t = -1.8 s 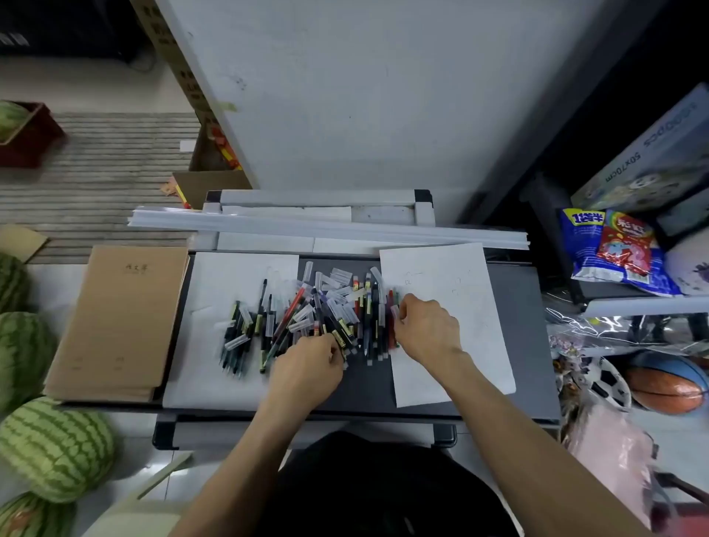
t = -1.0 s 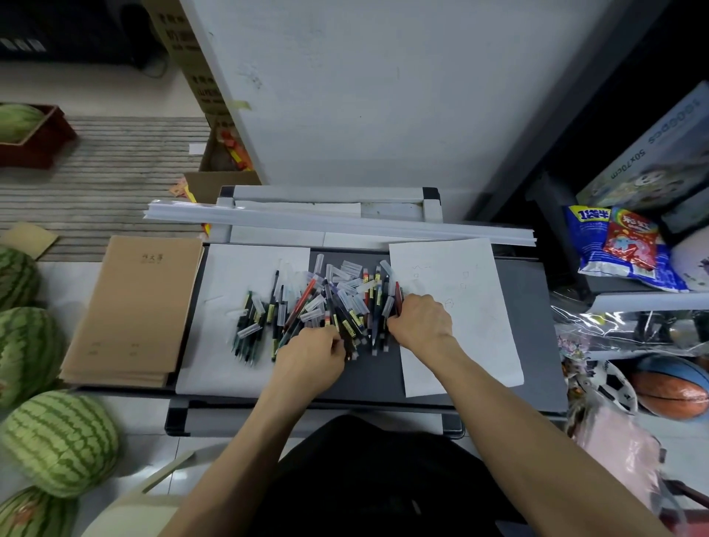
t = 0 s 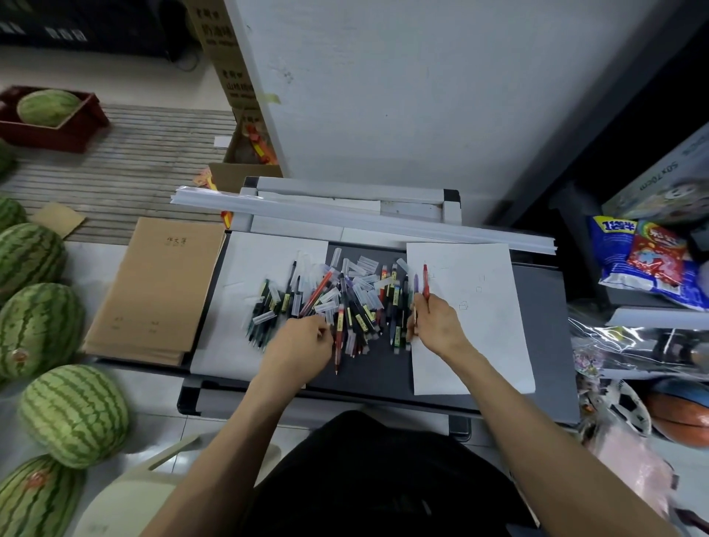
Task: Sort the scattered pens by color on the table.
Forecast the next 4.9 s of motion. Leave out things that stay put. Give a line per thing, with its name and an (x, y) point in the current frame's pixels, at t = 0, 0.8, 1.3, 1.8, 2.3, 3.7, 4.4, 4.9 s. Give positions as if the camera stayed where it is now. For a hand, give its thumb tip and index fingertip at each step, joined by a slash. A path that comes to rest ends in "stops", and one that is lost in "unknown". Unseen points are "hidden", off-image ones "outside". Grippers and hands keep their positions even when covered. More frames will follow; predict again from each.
bunch of red and dark pens: (422, 293) (425, 326) (424, 316) (398, 314) hidden (416, 313) (387, 301) (356, 298)
bunch of purple and teal pens: hidden hidden hidden hidden hidden (339, 315) (333, 309) (307, 356)
left hand: (322, 333)/(323, 344) (344, 289)/(333, 298) (332, 275)/(323, 297) (313, 324)/(312, 339) (272, 351)/(280, 359) (356, 320)/(331, 332) (346, 314)/(332, 332) (308, 324)/(321, 336)
right hand: (420, 294)/(413, 316) (419, 301)/(419, 329) (412, 308)/(425, 329) (377, 308)/(380, 332) (354, 315)/(341, 325) (403, 302)/(397, 322) (374, 315)/(375, 321) (365, 311)/(374, 319)

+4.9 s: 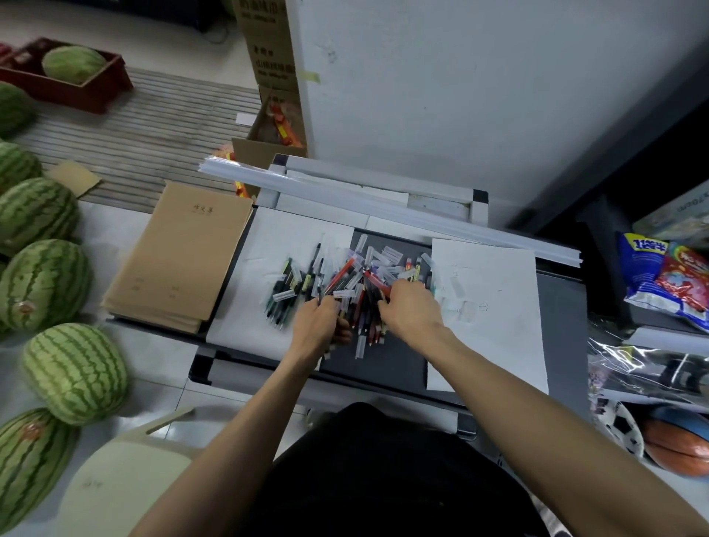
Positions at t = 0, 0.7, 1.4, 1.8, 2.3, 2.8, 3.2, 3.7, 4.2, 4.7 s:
bunch of red and dark pens: (380, 287) (391, 285) (462, 289) (484, 309) (498, 311) (476, 332) (472, 315) (323, 322) (235, 262) (232, 253)
bunch of purple and teal pens: (327, 338) hidden hidden (375, 295) (401, 306) (413, 340) (408, 320) (273, 288) (226, 249) (229, 248)
left hand: (330, 307)/(342, 319) (363, 308)/(357, 321) (394, 300)/(371, 314) (377, 296)/(369, 315) (413, 305)/(416, 312) (418, 316)/(415, 341) (414, 304)/(416, 334) (293, 290)/(288, 308) (234, 260)/(235, 262) (235, 262)/(236, 260)
right hand: (387, 301)/(396, 309) (386, 306)/(396, 310) (434, 292)/(444, 314) (451, 301)/(438, 310) (449, 298)/(460, 335) (440, 317)/(446, 332) (436, 301)/(437, 329) (313, 291)/(322, 301) (242, 260)/(239, 263) (247, 262)/(244, 263)

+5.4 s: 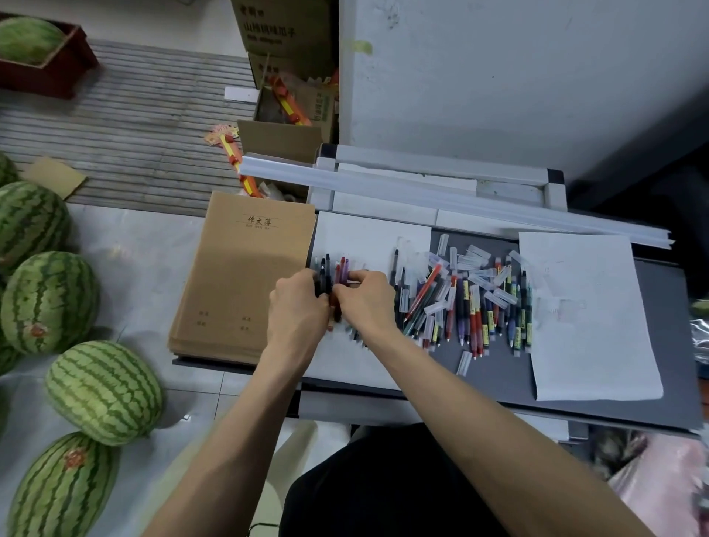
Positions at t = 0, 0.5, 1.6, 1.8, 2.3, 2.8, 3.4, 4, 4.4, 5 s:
bunch of red and dark pens: (341, 286) (331, 283) (330, 297) stops
handful of clear pen caps: hidden hidden (370, 316) (370, 316) (370, 316) (368, 317) (329, 302) (337, 288) (355, 271) (367, 297)
handful of clear pen caps: hidden hidden hidden hidden hidden hidden hidden (419, 310) (469, 317) hidden
left hand: (317, 294)/(319, 291) (320, 325)/(329, 297) (367, 288)/(371, 272) (361, 286)/(364, 257) (334, 305)/(339, 312) (344, 312)/(334, 319) (330, 309)/(319, 310) (343, 277)/(350, 289) (346, 281)/(355, 255) (365, 285)/(382, 292)
right hand: (339, 290)/(333, 289) (341, 306)/(330, 303) (393, 297)/(393, 289) (380, 294)/(384, 283) (388, 286)/(381, 268) (368, 320)/(372, 305) (388, 299)/(394, 308) (409, 287)/(404, 302) (462, 292)/(456, 310) (423, 316)/(454, 299)

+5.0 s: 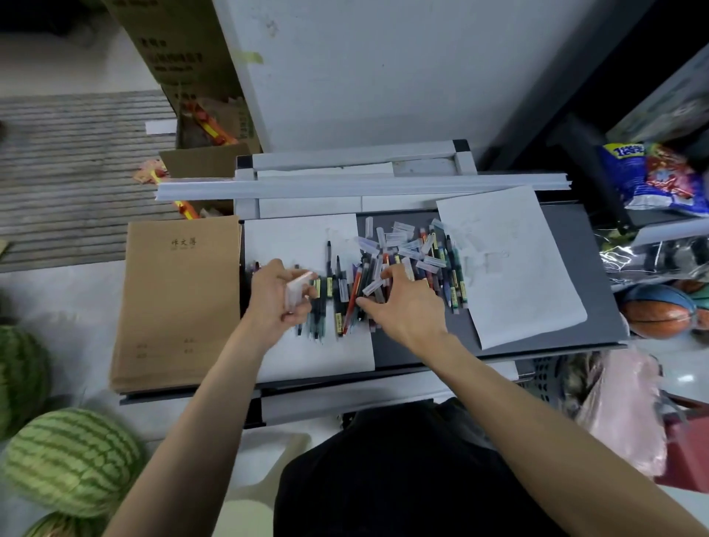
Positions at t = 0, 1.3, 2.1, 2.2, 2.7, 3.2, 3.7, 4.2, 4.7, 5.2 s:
bunch of green pens: (316, 310) (316, 310) (316, 310) (316, 310) (316, 310) (316, 310) (316, 310) (307, 301) (306, 319) (302, 322)
handful of clear pen caps: (297, 289) (451, 240) (499, 242) (500, 244) (499, 240) (492, 248) (484, 257) stops
handful of clear pen caps: hidden (521, 281) (513, 244) (512, 244) (508, 240) (509, 246) (510, 252) stops
left hand: (295, 278)/(313, 282) (449, 250)/(446, 268) (502, 240)/(500, 239) (504, 241)/(500, 239) (497, 248)/(504, 243) (432, 275)/(432, 264) (318, 314)/(317, 305) (284, 328)/(289, 326) (268, 351)/(274, 347) (265, 364)/(274, 359)
right hand: (359, 296)/(387, 274) (523, 272)/(518, 279) (533, 232)/(517, 239) (534, 234)/(516, 237) (527, 228)/(507, 228) (472, 249)/(462, 251) (373, 300)/(370, 293) (348, 320)/(322, 307) (336, 319)/(288, 301) (312, 308)/(287, 305)

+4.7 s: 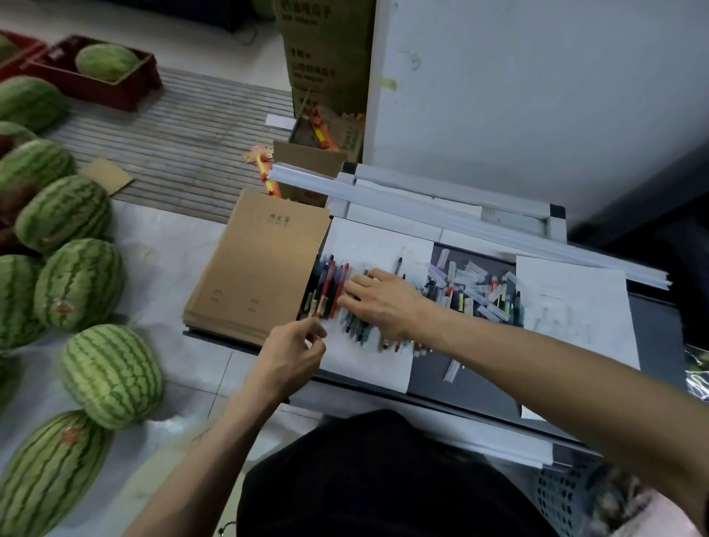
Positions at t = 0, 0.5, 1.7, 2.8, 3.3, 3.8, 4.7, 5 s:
bunch of green pens: (357, 321) (353, 323) (475, 282) (451, 354) (451, 363) (453, 365) (459, 333) (472, 360)
bunch of black pens: (399, 270) (399, 270) (399, 270) (389, 286) (385, 279) (386, 279) (361, 291) (393, 305)
left hand: (319, 335)/(324, 334) (313, 346)/(320, 345) (399, 306)/(378, 279) (404, 305)/(375, 290) (382, 302)/(372, 298) (365, 305)/(360, 286) (374, 298)/(355, 318) (395, 305)/(395, 300)
right hand: (386, 331)/(349, 299) (367, 312)/(347, 302) (471, 264)/(459, 283) (444, 318)/(442, 331) (446, 329)/(435, 330) (442, 334)/(442, 355) (439, 300)/(454, 328) (453, 333)/(461, 354)

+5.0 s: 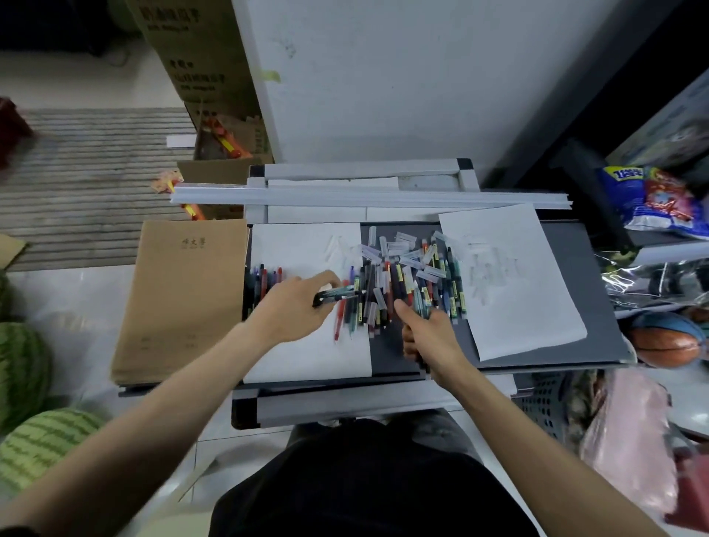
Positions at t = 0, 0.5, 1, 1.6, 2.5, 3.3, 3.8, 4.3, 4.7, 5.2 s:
bunch of green pens: (422, 323) (450, 351) (435, 354) (425, 337) (345, 298) (310, 298) (312, 287) (301, 287) stops
bunch of black pens: (333, 296) (341, 320) (325, 253) (345, 285) (300, 315) (251, 315) (273, 285) (278, 285) (283, 291) (285, 291)
red pen: (340, 312) (341, 305) (330, 252) (319, 272) (301, 305) (284, 288) (275, 278) (278, 270) hidden hidden
left hand: (335, 295)/(334, 290) (329, 303)/(348, 303) (330, 259)/(323, 276) (344, 297)/(333, 303) (299, 294)/(300, 313) (263, 294)/(271, 321) (285, 293)/(278, 297) (283, 283)/(273, 284) (280, 285)/(271, 273) (292, 321)/(292, 291)
right hand: (397, 304)/(410, 322) (426, 327)/(433, 350) (415, 330)/(426, 353) (405, 317)/(417, 340) (326, 284)/(333, 312) (289, 295)/(296, 309) (296, 293)/(296, 301) (301, 290)/(299, 290) (302, 290)/(302, 293) (326, 287)/(320, 284)

